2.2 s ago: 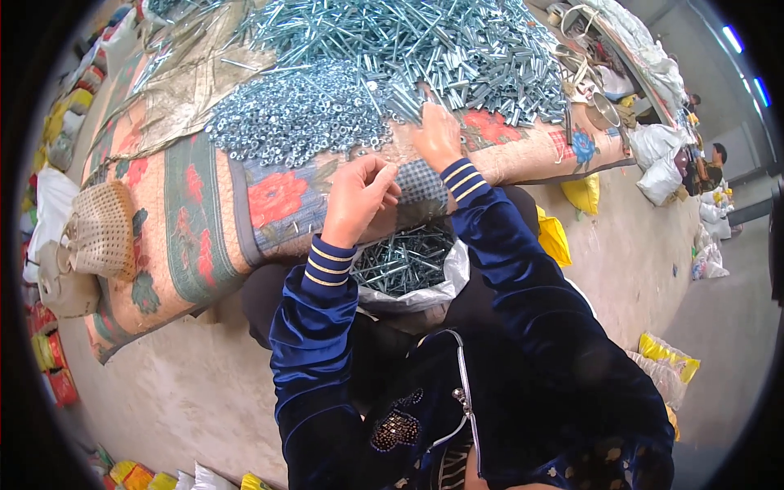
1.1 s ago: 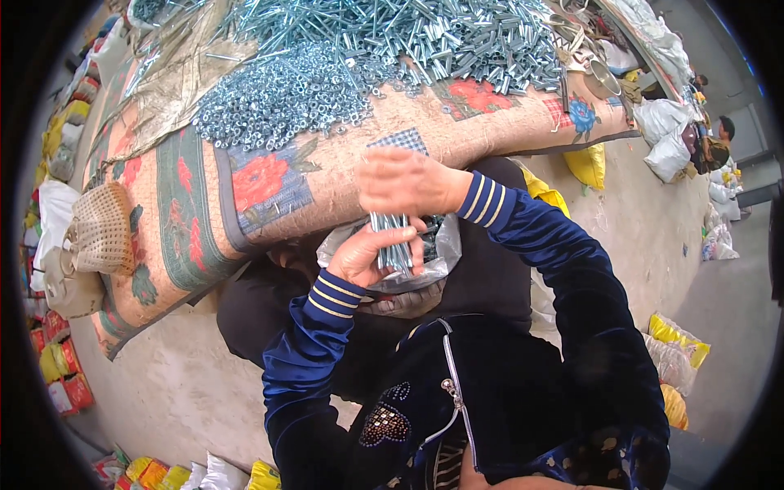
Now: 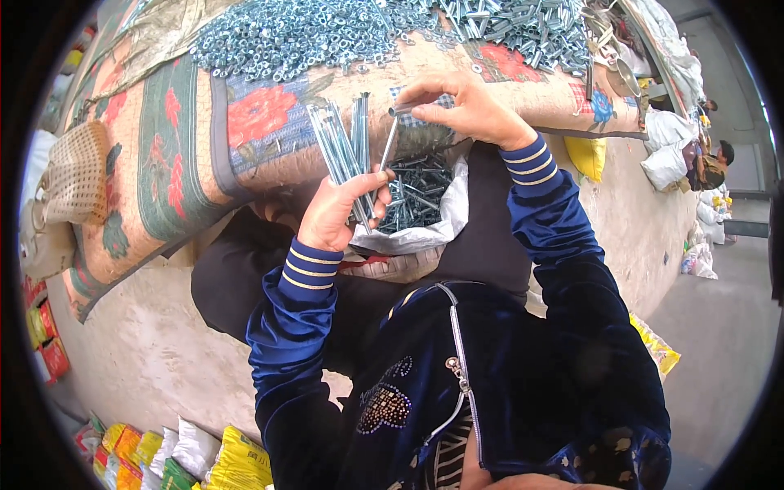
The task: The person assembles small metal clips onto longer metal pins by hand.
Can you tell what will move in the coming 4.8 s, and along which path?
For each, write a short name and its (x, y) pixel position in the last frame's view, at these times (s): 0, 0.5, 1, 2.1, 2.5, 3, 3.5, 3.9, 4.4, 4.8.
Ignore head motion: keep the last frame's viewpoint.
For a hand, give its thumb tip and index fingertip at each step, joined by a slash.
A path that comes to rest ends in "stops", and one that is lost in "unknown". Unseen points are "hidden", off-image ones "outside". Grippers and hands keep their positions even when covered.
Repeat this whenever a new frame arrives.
bunch of long metal pins: (345, 157) (344, 155) (345, 157) (329, 152) (329, 149) (324, 146) (324, 147) (319, 147) (311, 146) (312, 147)
long metal pin: (388, 146) (392, 143) (390, 148) (376, 137) (374, 135) (373, 132) (376, 131) (373, 129) (362, 125) (374, 133)
short metal sleeve clip: (404, 109) (403, 92) (407, 107) (368, 180) (368, 181) (363, 182) (363, 180) (360, 178) (355, 171) (361, 173)
small metal washer: hidden hidden hidden hidden hidden (418, 68) (385, 87) (381, 88) (361, 135) (370, 141)
left hand: (381, 174)/(387, 177) (381, 178)/(387, 179) (379, 179)/(384, 178) (365, 166)/(367, 162) (364, 164)/(367, 164) (361, 163)/(361, 160) (360, 164)/(361, 164) (356, 162)/(359, 161) (350, 154)/(351, 153) (356, 154)/(358, 154)
right hand: (417, 111)/(402, 101) (418, 94)/(404, 79) (413, 108)/(413, 89) (436, 53)/(439, 47) (432, 69)/(431, 62) (427, 67)/(431, 63) (395, 87)/(386, 79) (391, 91)/(383, 79) (374, 54)/(371, 41) (381, 106)/(379, 98)

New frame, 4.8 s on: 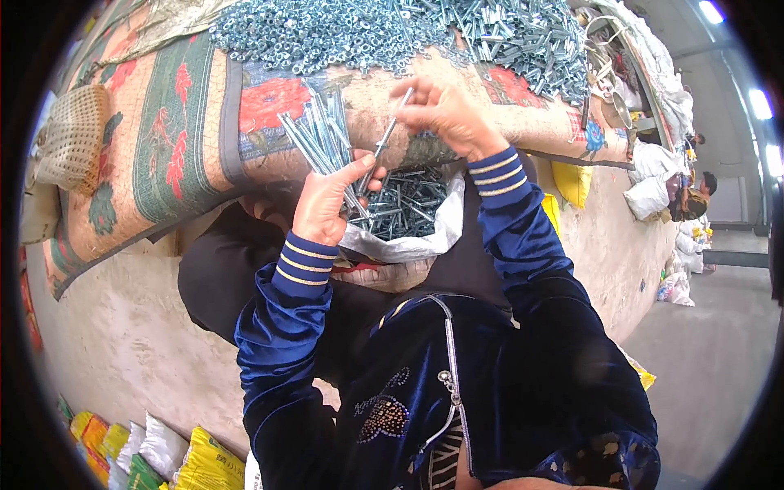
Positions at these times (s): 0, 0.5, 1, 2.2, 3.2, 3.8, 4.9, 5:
bunch of long metal pins: (323, 143) (342, 143) (339, 146) (342, 145) (360, 157) (349, 149) stops
long metal pin: (386, 137) (411, 123) (409, 129) (414, 130) (444, 165) hidden hidden hidden
short metal sleeve clip: (369, 175) (391, 148) (388, 152) (388, 157) (424, 189) hidden hidden hidden
small metal washer: (381, 145) (403, 133) (401, 138) hidden hidden hidden hidden hidden
short metal sleeve clip: hidden hidden hidden hidden hidden (481, 48) (399, 158) (375, 185)
left hand: (366, 155)/(367, 157) (379, 161)/(380, 163) (376, 167)/(378, 167) (380, 168)/(379, 169) (387, 173)/(398, 176) (379, 175)/(379, 169) (386, 172)/(387, 170) (375, 166)/(378, 168)
right hand: (397, 112)/(394, 105) (407, 114)/(402, 114) (409, 122)/(411, 126) (398, 137)/(394, 139) (478, 115)/(471, 116) (478, 50)/(488, 48) (412, 150)/(404, 141) (387, 175)/(381, 165)

